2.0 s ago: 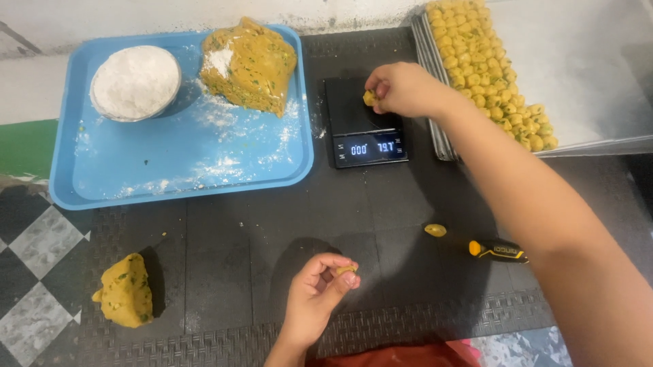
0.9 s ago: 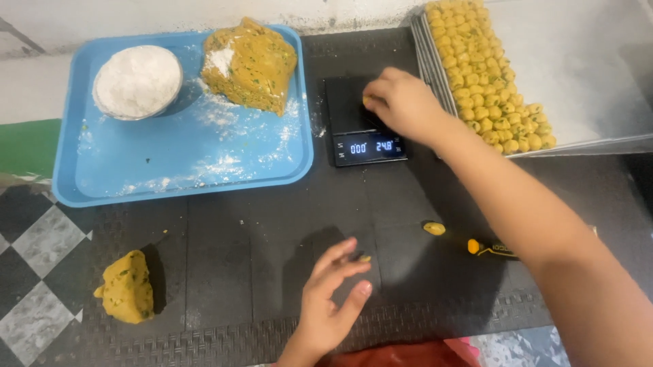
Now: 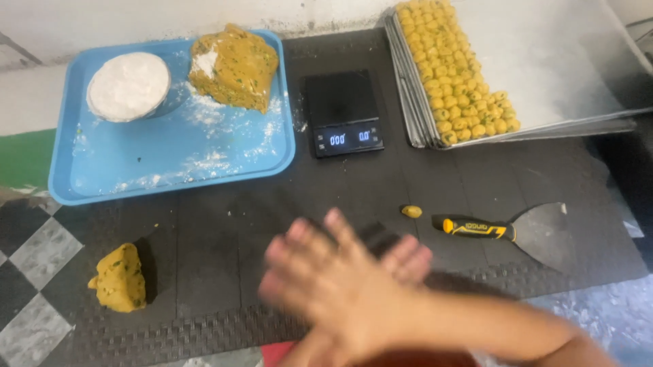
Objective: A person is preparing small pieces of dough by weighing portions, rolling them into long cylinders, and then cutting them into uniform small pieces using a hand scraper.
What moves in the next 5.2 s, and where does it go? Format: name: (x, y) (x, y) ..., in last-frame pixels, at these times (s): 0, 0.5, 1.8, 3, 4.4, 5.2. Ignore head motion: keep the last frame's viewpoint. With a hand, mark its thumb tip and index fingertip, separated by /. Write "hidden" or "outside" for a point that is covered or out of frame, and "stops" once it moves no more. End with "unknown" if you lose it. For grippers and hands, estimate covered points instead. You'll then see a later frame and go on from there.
small oval yellow dough piece: (411, 211) (411, 211) (411, 211) (411, 211) (339, 105) (339, 102)
tiny yellow dough scrap: (346, 246) (348, 248) hidden (314, 243) (319, 246) (323, 249)
left hand: (397, 310)/(427, 265) (288, 237)/(319, 214) (347, 255)/(352, 245) (315, 248)/(322, 232) (324, 253)/(324, 242) (327, 256)/(325, 245)
right hand: outside/(265, 283) (380, 231)/(389, 238) (383, 233)/(376, 224) (343, 125)/(332, 126) (330, 114)/(337, 105) (349, 72)/(343, 62)

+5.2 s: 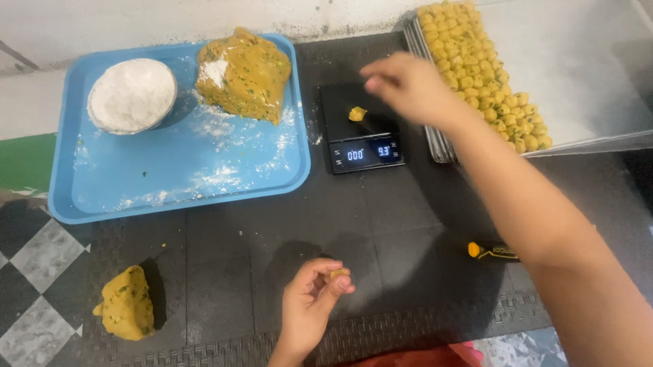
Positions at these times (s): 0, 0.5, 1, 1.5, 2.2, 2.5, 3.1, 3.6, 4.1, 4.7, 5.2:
hand scraper with black and yellow handle: (502, 252) (502, 252) (502, 252) (502, 252) (502, 252) (559, 261) (582, 225) stops
fist-sized lump of yellow dough: (127, 304) (127, 304) (130, 292) (124, 284) (181, 285) (188, 275) (280, 282) (404, 316) (344, 299) (231, 319) (231, 313)
elongated yellow dough portion: hidden hidden hidden hidden hidden hidden hidden hidden (404, 306) (429, 312) (470, 289)
left hand: (344, 281)/(341, 269) (178, 290)/(181, 278) (166, 278)/(97, 280) (138, 278)/(106, 272) (177, 286)/(155, 266) (180, 273)/(153, 258) (290, 290)/(263, 266) (426, 341)/(419, 277) (381, 314)/(357, 263) (219, 313)/(218, 284) (229, 286)/(228, 289)
right hand: (369, 83)/(362, 71) (384, 118)/(367, 112) (557, 41)/(539, 71) (539, 71)/(524, 65) (505, 142)/(501, 123) (490, 273)/(471, 233) (486, 270)/(481, 230) (417, 269)/(389, 282) (408, 288)/(394, 292) (435, 315)/(422, 307) (439, 283)/(459, 301)

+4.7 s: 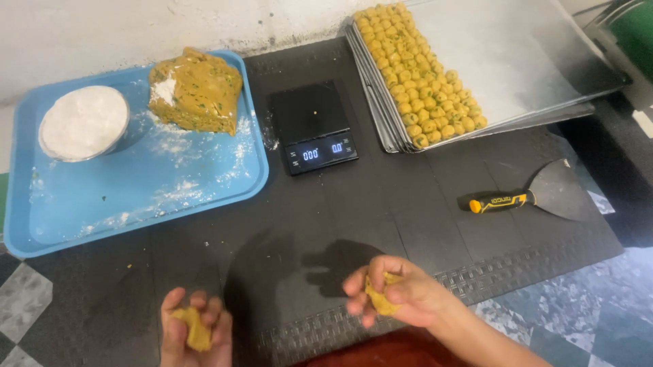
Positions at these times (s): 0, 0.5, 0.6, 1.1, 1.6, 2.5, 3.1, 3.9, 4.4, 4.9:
fist-sized lump of yellow dough: (193, 328) (192, 322) (164, 304) (189, 289) (195, 289) (190, 287) (190, 286) (190, 294) stops
elongated yellow dough portion: (383, 294) (426, 269) (429, 279) (424, 277) (419, 275) (393, 262) (369, 240) hidden hidden (365, 273)
left hand: (179, 324)/(179, 296) (189, 296)/(189, 300) (164, 281)/(149, 289) (231, 291)/(190, 273) (228, 288)/(192, 273) (226, 294)/(201, 282) (215, 299)/(193, 292) (361, 211)/(339, 172) (360, 223)/(332, 182) (398, 338)/(367, 262)
right hand: (388, 296)/(377, 290) (396, 267)/(419, 282) (404, 282)/(413, 267) (307, 242)/(299, 184) (421, 334)/(406, 274) (381, 313)/(350, 265) (323, 262)/(318, 219) (337, 204)/(332, 161) (346, 225)/(349, 174) (363, 279)/(353, 241)

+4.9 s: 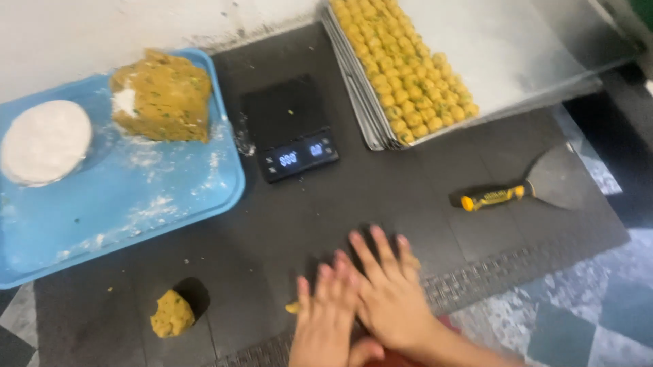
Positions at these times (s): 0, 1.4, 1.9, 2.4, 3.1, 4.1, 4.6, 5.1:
hand scraper with black and yellow handle: (523, 190) (523, 190) (523, 190) (523, 190) (537, 199) (400, 204) (403, 239) (354, 226)
elongated yellow dough portion: (352, 287) (359, 295) (330, 279) (340, 318) (328, 270) (321, 275) (316, 274) (303, 278)
left hand: (389, 352)/(353, 276) (357, 338)/(340, 287) (297, 310)/(287, 278) (357, 366)/(333, 308) (364, 291)/(353, 258) (380, 257)/(378, 240) (363, 267)/(356, 255) (350, 275)/(345, 260)
right hand: (350, 294)/(338, 254) (398, 311)/(392, 265) (379, 271)/(365, 238) (359, 341)/(352, 289) (512, 225)/(485, 194) (377, 169)/(389, 177) (385, 196)/(395, 205) (329, 188)/(340, 195)

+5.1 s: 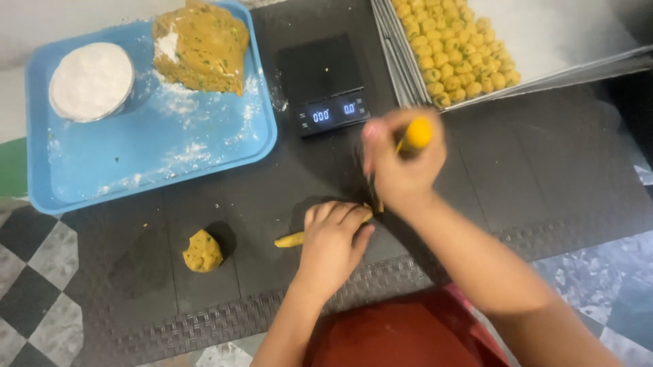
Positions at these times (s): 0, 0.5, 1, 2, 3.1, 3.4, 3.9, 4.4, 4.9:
hand scraper with black and yellow handle: (395, 158) (372, 169) (275, 203) (205, 311) (504, 195) (450, 213) stops
elongated yellow dough portion: (326, 227) (322, 230) (301, 237) hidden hidden hidden hidden hidden hidden
small tapered yellow dough piece: hidden hidden hidden hidden (281, 244) (317, 263) (387, 263) (351, 158) (316, 57)
left hand: (372, 228)/(368, 213) (329, 242)/(321, 218) (289, 255)/(277, 238) (281, 255)/(270, 244) (278, 257)/(271, 242) (309, 270)/(308, 259) (318, 268)/(320, 262) stops
right hand: (372, 123)/(381, 131) (368, 142)/(388, 144) (288, 188)/(307, 201) (220, 212)/(238, 220) (433, 211)/(446, 184) (347, 283)/(336, 245) (375, 275)/(374, 264) (371, 252)/(381, 263) (309, 16)/(310, 54)

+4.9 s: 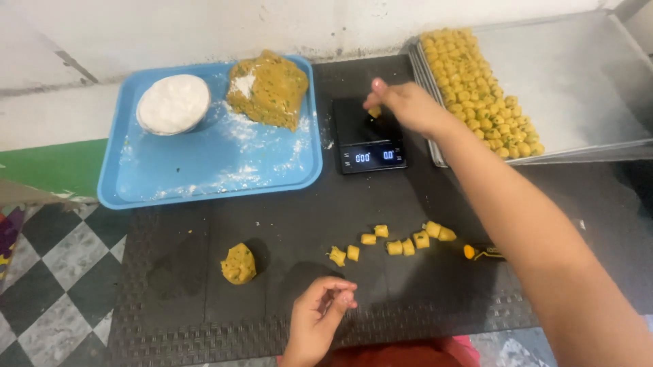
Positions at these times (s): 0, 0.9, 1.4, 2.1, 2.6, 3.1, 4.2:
black digital scale: (369, 135) (369, 154) stops
small tapered yellow dough piece: (374, 111) (378, 130) (378, 130) (375, 133) (376, 131) (370, 150) hidden
small jagged yellow dough piece: (338, 256) (338, 256) (338, 256) (338, 256) (338, 256) (338, 256) (347, 180)
left hand: (347, 294)/(351, 290) (352, 299)/(351, 286) (386, 301)/(387, 284) (356, 291)/(359, 281) (359, 293)/(355, 282) (332, 280)/(333, 268) (339, 191)/(332, 185)
right hand: (376, 80)/(366, 108) (390, 160)/(376, 160) (388, 301)/(382, 284) (380, 126)/(375, 125) (415, 118)/(409, 114) (374, 151)/(378, 151) (511, 86)/(509, 93)

